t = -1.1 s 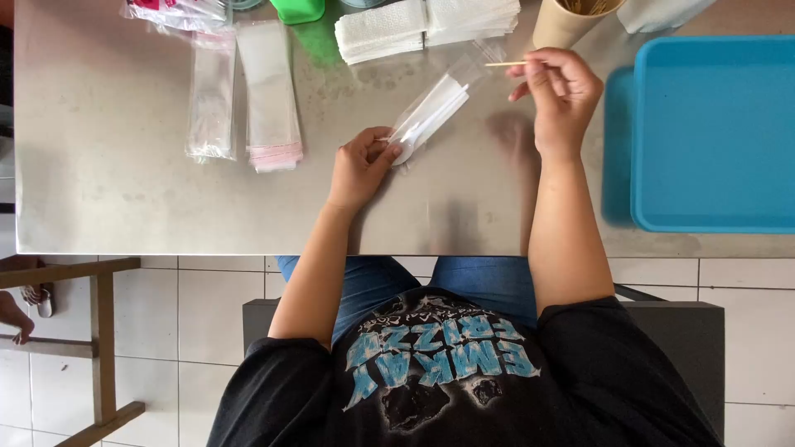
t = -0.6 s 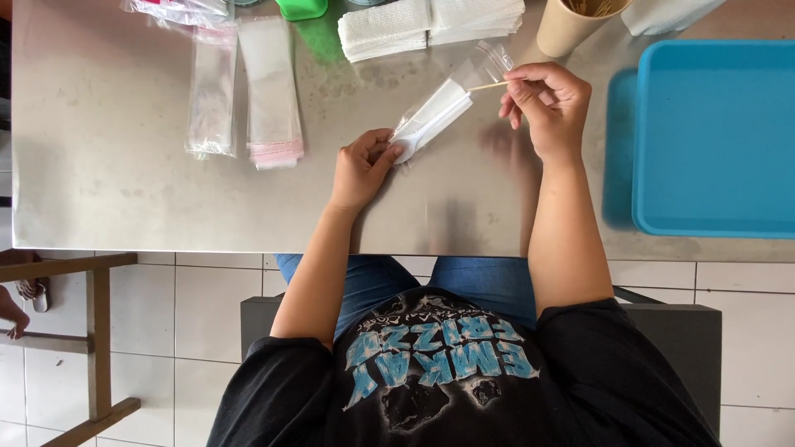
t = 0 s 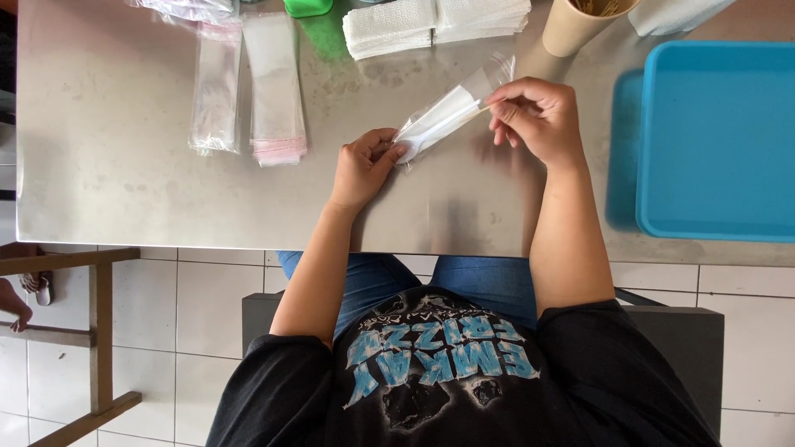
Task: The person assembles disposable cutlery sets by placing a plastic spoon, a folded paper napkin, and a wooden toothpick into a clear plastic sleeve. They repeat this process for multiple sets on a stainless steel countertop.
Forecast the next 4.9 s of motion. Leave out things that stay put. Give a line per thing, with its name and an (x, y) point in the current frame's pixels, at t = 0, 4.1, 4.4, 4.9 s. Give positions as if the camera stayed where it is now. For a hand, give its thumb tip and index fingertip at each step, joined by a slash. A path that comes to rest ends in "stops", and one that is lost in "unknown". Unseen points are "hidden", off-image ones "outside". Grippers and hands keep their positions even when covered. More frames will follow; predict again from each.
clear sleeve packed with spoon and napkin: (445, 115) hidden outside hidden
left hand: (403, 149)/(398, 137) outside outside outside
right hand: (490, 106)/(488, 105) outside outside outside

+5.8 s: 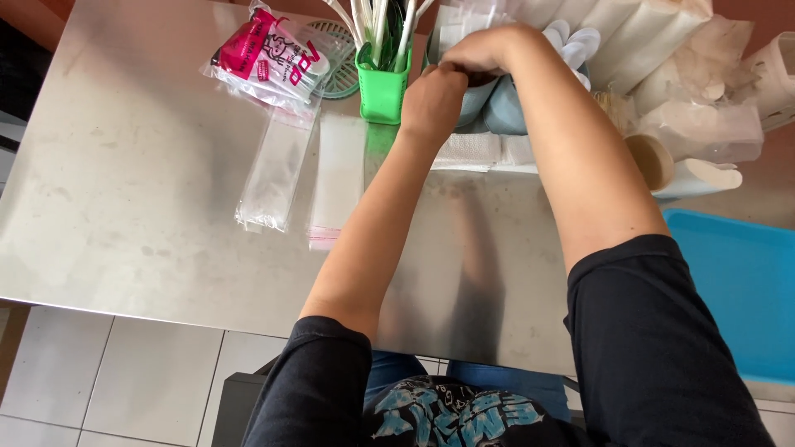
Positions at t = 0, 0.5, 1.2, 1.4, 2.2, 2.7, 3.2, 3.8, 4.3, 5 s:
clear plastic sleeve: (277, 166) (277, 166) (277, 166) (277, 166) (277, 166) (277, 166) (277, 166) (276, 185) (302, 224) (452, 240)
left hand: (442, 94)/(455, 96) (445, 92)/(457, 87) (464, 107)/(462, 83) (460, 163)/(464, 138) (445, 245)/(440, 237) (423, 243)/(424, 234) (329, 213)/(309, 211) (308, 213)/(309, 232) (316, 242)/(323, 229) (438, 276)/(441, 260)
right hand: (451, 71)/(462, 65) (438, 64)/(450, 66) (553, 89)/(547, 105) (569, 184)/(559, 172) (554, 229)/(551, 226) (558, 226)/(557, 222) (560, 226)/(556, 224) (559, 227)/(554, 226) (559, 229)/(552, 226) (471, 265)/(475, 241)

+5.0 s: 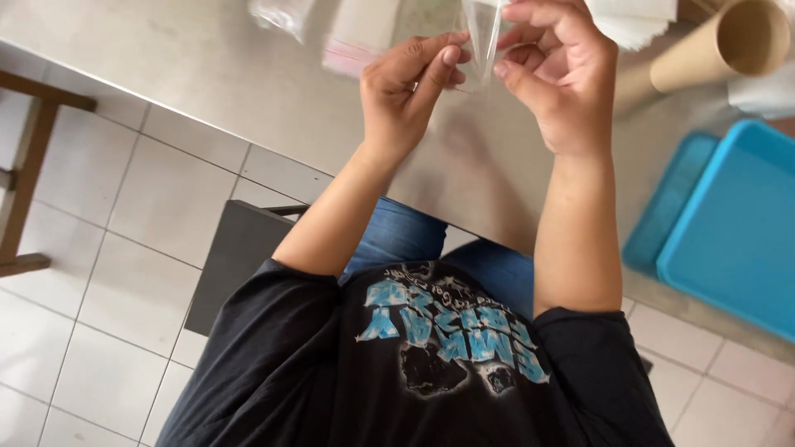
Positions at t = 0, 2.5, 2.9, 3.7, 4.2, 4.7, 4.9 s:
clear plastic sleeve: (482, 37) (551, 112) stops
white plastic spoon: hidden hidden hidden hidden (601, 169) (550, 212) (548, 210)
left hand: (452, 54)/(461, 37) (490, 177)/(524, 126) (490, 177)/(524, 126) (494, 179)/(525, 128) (517, 179)/(528, 119) stops
right hand: (495, 61)/(510, 18) outside (745, 67)/(765, 55) unknown

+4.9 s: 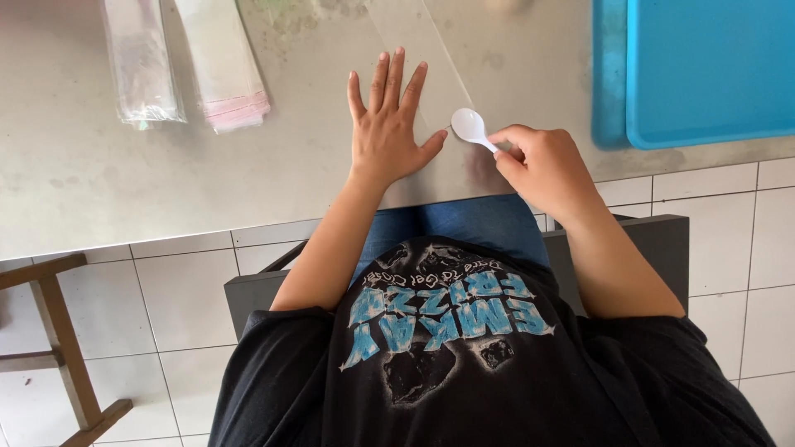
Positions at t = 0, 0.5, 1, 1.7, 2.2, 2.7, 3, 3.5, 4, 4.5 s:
clear plastic sleeve: (425, 62) (422, 61) (428, 66) (436, 112) (449, 140) (432, 125) (429, 81) (419, 79) (422, 91) (409, 99)
white plastic spoon: (488, 144) (471, 142) (468, 122) (470, 68) (453, 58) (436, 80) (430, 65) (419, 86) (419, 112) (412, 110)
left hand: (448, 129)/(423, 63) (445, 130)/(422, 64) (452, 131)/(417, 72) (436, 119)/(432, 89) (425, 91)/(432, 96) (403, 74)/(413, 66) (411, 104)/(442, 86) (403, 96)/(431, 76) (405, 103)/(429, 77) (421, 132)/(419, 106)
right hand: (501, 155)/(487, 142) (484, 155)/(472, 141) (483, 135)/(476, 125) (495, 47)/(489, 40) (451, 9)/(459, 7) (428, 30)/(435, 7) outside/(434, 1) (406, 48)/(413, 5) (408, 46)/(412, 42) (397, 53)/(401, 47)

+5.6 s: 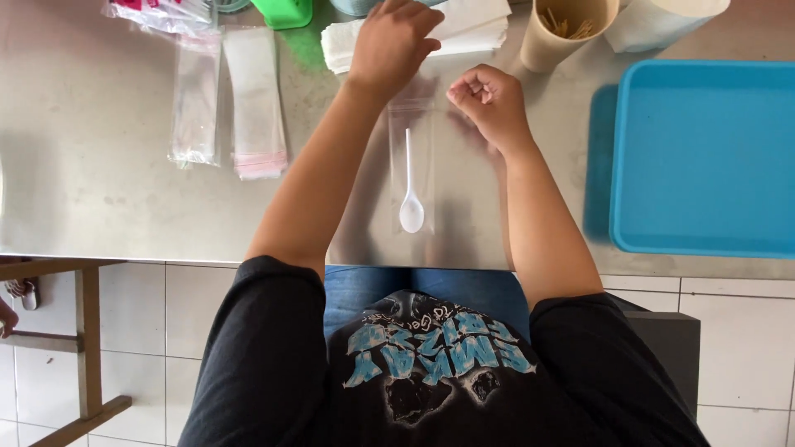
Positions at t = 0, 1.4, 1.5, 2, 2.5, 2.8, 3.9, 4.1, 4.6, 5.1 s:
clear plastic sleeve: (411, 168) (411, 168) (411, 168) (418, 164) (414, 120) (411, 120) (392, 107) (403, 107) (412, 106) (400, 111)
white plastic spoon: (410, 184) (410, 184) (410, 184) (415, 174) (398, 125) (393, 126) (376, 110) (382, 109) (399, 108) (389, 113)
folded white paper napkin: (373, 37) (444, 90) (461, 84) (469, 79) (493, 84) (518, 86) (440, 94) (445, 100) (430, 103) (407, 107)
left hand: (434, 46)/(434, 25) (416, 87)/(411, 60) (422, 144)/(386, 102) (417, 215)/(391, 204) (370, 137)/(365, 118) (365, 135)/(357, 99) (342, 109)/(349, 94) (342, 102)/(360, 93) (349, 96)/(371, 88) (349, 92)/(371, 85)
right hand: (449, 91)/(454, 93) (462, 80)/(463, 71) (473, 76)/(472, 68) (485, 72)/(484, 64) (510, 74)/(509, 65) (541, 75)/(537, 67) (470, 94)/(480, 86) (483, 90)/(488, 97) (466, 99)/(480, 95) (446, 114)/(453, 102)

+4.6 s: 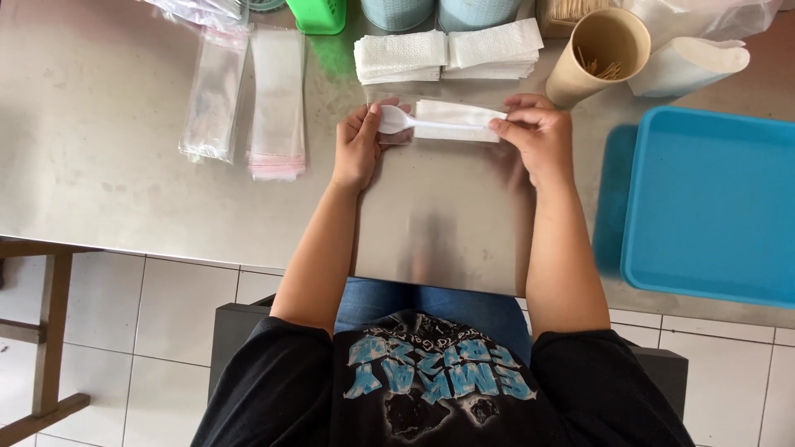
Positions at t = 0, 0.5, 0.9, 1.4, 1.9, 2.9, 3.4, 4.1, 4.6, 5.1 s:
clear plastic sleeve: (441, 123) (433, 126) (433, 127) (433, 125) (456, 116) (440, 173) (465, 199) stops
white plastic spoon: (429, 123) (424, 128) (424, 127) (425, 126) (449, 126) (441, 188) (482, 220) stops
folded white paper napkin: (461, 122) (440, 124) (425, 125) (423, 122) (445, 120) (437, 185) (466, 211) stops
brown paper cup of toothpicks: (599, 56) (599, 56) (599, 56) (599, 56) (599, 56) (599, 56) (606, 58) (561, 94) (555, 98) (559, 91)
left hand: (373, 106)/(395, 100) (374, 102)/(396, 97) (376, 102)/(396, 98) (373, 104)/(392, 101) (381, 137)/(394, 121) (439, 226)/(442, 196) (426, 223)/(433, 188) (516, 116)/(525, 125) (502, 95)/(524, 108) (519, 91)/(526, 90)
right hand: (489, 122)/(502, 120) (468, 134)/(476, 124) (462, 135)/(472, 121) (466, 130)/(473, 117) (468, 119)/(479, 97) (438, 153)/(455, 124) (543, 83)/(636, 62) (525, 88)/(588, 65) (535, 88)/(577, 67) (521, 91)/(588, 65)

